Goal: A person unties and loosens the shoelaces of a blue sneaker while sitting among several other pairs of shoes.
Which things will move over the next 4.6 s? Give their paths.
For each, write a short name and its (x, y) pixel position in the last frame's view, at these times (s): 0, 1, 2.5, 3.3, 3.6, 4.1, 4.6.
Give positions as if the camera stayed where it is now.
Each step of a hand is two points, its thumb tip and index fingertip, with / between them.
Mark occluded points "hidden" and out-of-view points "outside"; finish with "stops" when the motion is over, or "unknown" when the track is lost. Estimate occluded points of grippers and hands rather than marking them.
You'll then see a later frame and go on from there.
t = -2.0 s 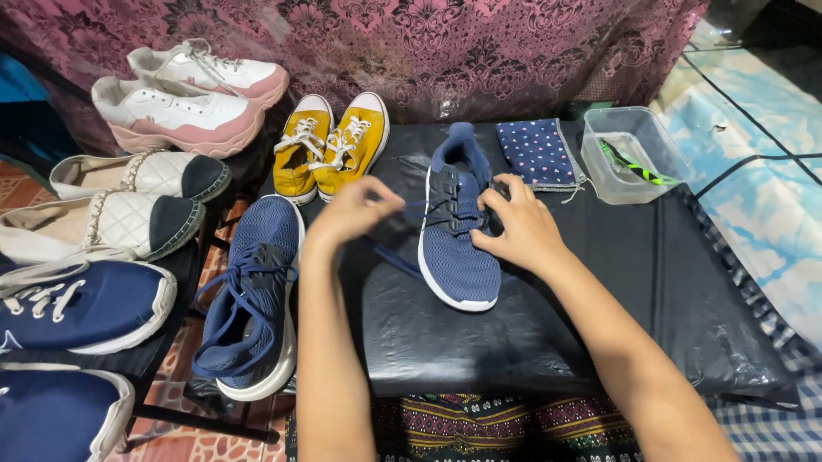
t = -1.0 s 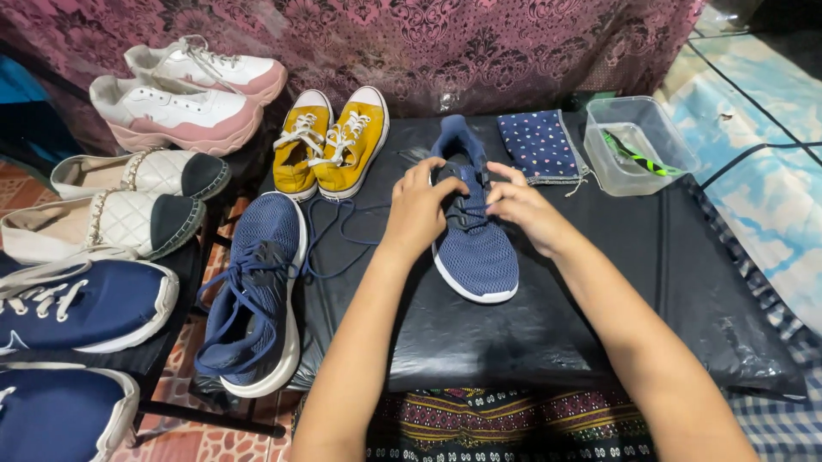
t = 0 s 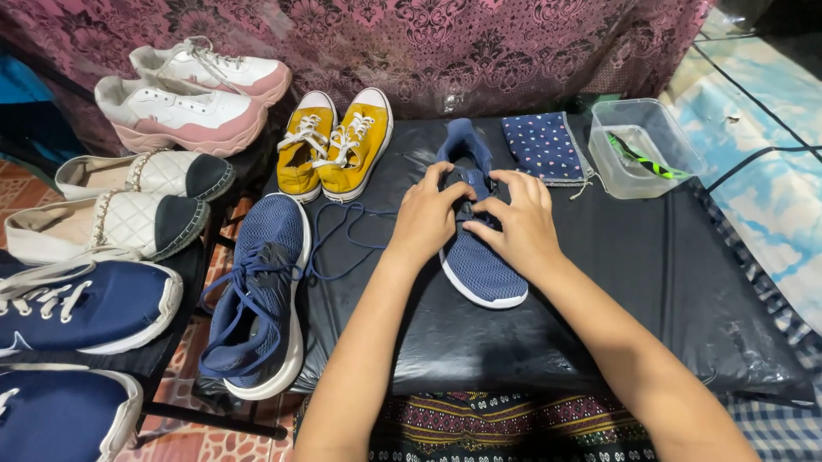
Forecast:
navy blue shoelace: (371, 235) (367, 241) (374, 240) (374, 240) (487, 221) (375, 239) (468, 268)
left hand: (447, 204)/(471, 200) (443, 205)/(467, 199) (453, 206)/(472, 200) (454, 208)/(473, 199) (461, 204)/(474, 199) (474, 216)/(472, 201) (466, 209)/(465, 194)
right hand: (469, 225)/(479, 209) (473, 219)/(479, 215) (474, 222)/(484, 221) (477, 229)/(480, 226) (541, 173)/(547, 162) (488, 239)/(490, 236) (487, 331)/(490, 328)

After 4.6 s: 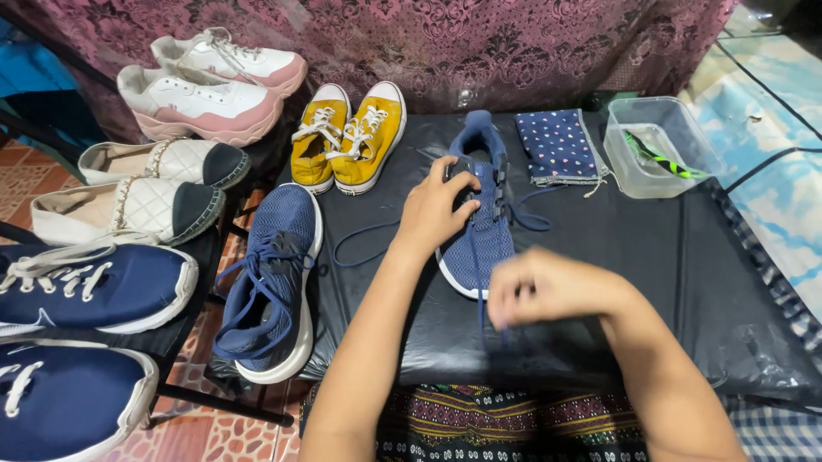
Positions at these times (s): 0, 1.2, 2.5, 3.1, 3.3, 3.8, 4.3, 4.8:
navy blue shoelace: (477, 263) (493, 302) (480, 315) (582, 209) (546, 242) (553, 230) (550, 210) (559, 204)
left hand: (476, 205)/(476, 190) (476, 208)/(479, 191) (475, 207)/(478, 190) (476, 206)/(473, 186) (471, 203)/(473, 182) (455, 197)/(461, 179) stops
right hand: (494, 327)/(497, 324) (455, 251)/(495, 243) (501, 356)/(502, 358) (621, 129)/(608, 137) (542, 200)/(542, 189) (507, 275)/(505, 212) (572, 230)/(578, 228) (568, 216)/(570, 222)

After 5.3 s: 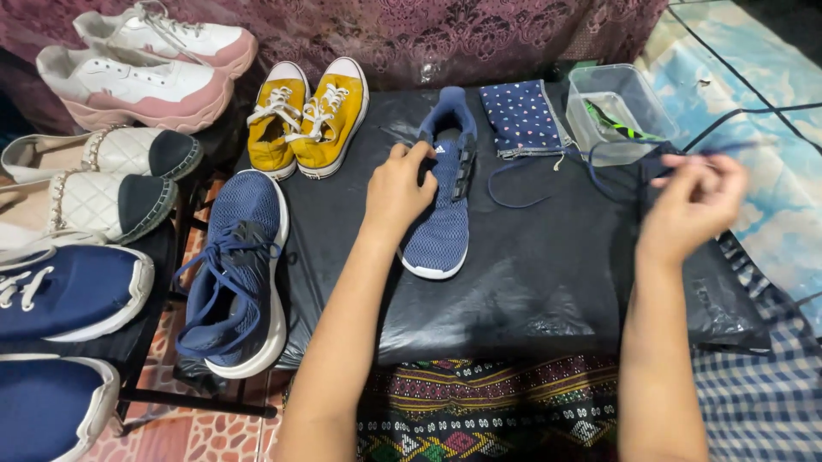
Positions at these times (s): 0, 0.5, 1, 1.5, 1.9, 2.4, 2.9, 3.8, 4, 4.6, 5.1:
navy blue shoelace: (601, 164) (562, 189) (561, 200) (652, 225) (682, 236) stops
left hand: (428, 175)/(430, 156) (428, 179)/(432, 161) (430, 180)/(435, 161) (431, 178)/(435, 158) (430, 178)/(437, 159) (431, 177)/(426, 126) (409, 165)/(403, 143) (410, 144)/(404, 183) (422, 196)/(402, 208) (437, 191)/(419, 207) (435, 202)/(418, 212)
right hand: (698, 159)/(706, 160) (536, 219)/(517, 181) (572, 209)/(567, 202) (667, 246)/(671, 243) (578, 250)/(572, 231) (572, 201)/(572, 181) (448, 176)/(445, 133) (430, 250)/(426, 234) (432, 256)/(419, 249) (497, 167)/(489, 162) (467, 196)/(457, 176)

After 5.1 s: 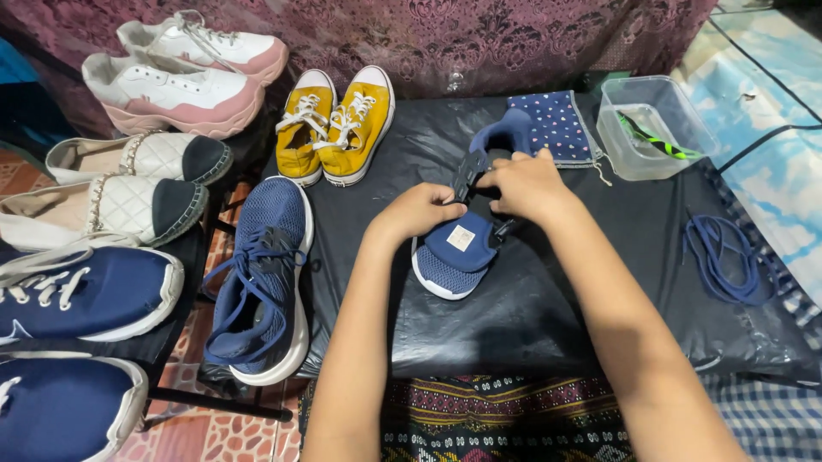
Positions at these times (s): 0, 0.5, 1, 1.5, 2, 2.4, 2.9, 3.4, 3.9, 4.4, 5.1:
blue mesh sneaker with white sole: (473, 205) (470, 205) (472, 204) (480, 192) (481, 185) (477, 177) (476, 172) (473, 173) (470, 173) (472, 175) (478, 173)
left hand: (463, 212)/(445, 222) (460, 212)/(442, 221) (464, 207)/(445, 217) (469, 172)/(456, 169) (471, 184)/(467, 176) (473, 181)/(471, 177) (462, 172)/(465, 175) (460, 174)/(462, 177) (461, 185)/(461, 178) (451, 164)/(454, 152) (511, 190)/(484, 158)
right hand: (495, 207)/(484, 187) (486, 198)/(486, 207) (492, 203)/(493, 209) (489, 200)/(490, 184) (479, 201)/(487, 175) (492, 184)/(492, 192) (534, 168)/(538, 151) (553, 165)/(547, 135) (551, 177)/(548, 145) (550, 160)/(554, 149) (566, 137)/(571, 165)

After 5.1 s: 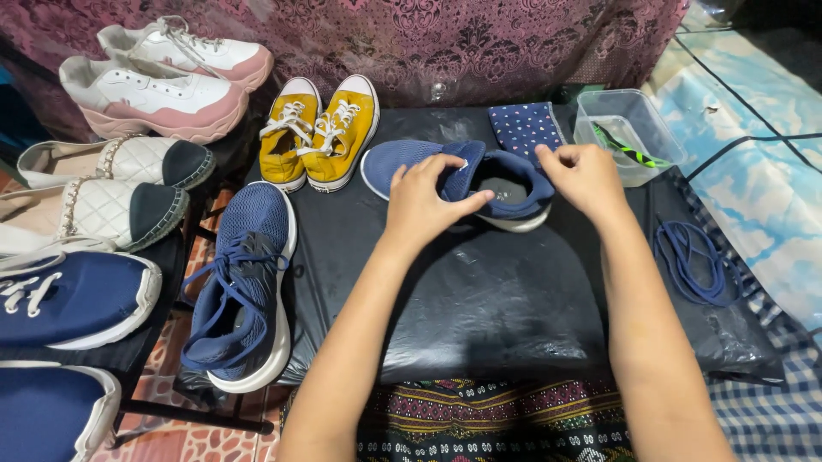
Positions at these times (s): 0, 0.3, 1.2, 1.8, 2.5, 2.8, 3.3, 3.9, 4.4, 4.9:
blue mesh sneaker with white sole: (459, 181) (470, 197) (459, 218) (465, 232) (480, 234) (474, 232) (472, 230) stops
green and black brush: (629, 151) (629, 151) (629, 151) (624, 142) (628, 147) (628, 145) (616, 142) (623, 139) (630, 132) (627, 133)
left hand: (489, 196)/(464, 166) (474, 199)/(469, 166) (441, 198)/(459, 179) (468, 213)/(475, 192) (474, 205)/(474, 192) (462, 192)/(464, 186) (457, 190)/(461, 187) (460, 185)/(459, 186) stops
right hand: (544, 147)/(549, 174) (514, 187)/(525, 180) (486, 199)/(494, 189) (649, 151)/(652, 148) (636, 144)/(630, 158) (659, 139)/(653, 133) (625, 148)/(632, 164) (641, 149)/(642, 157) (638, 137)/(642, 148) (644, 138)/(635, 146)

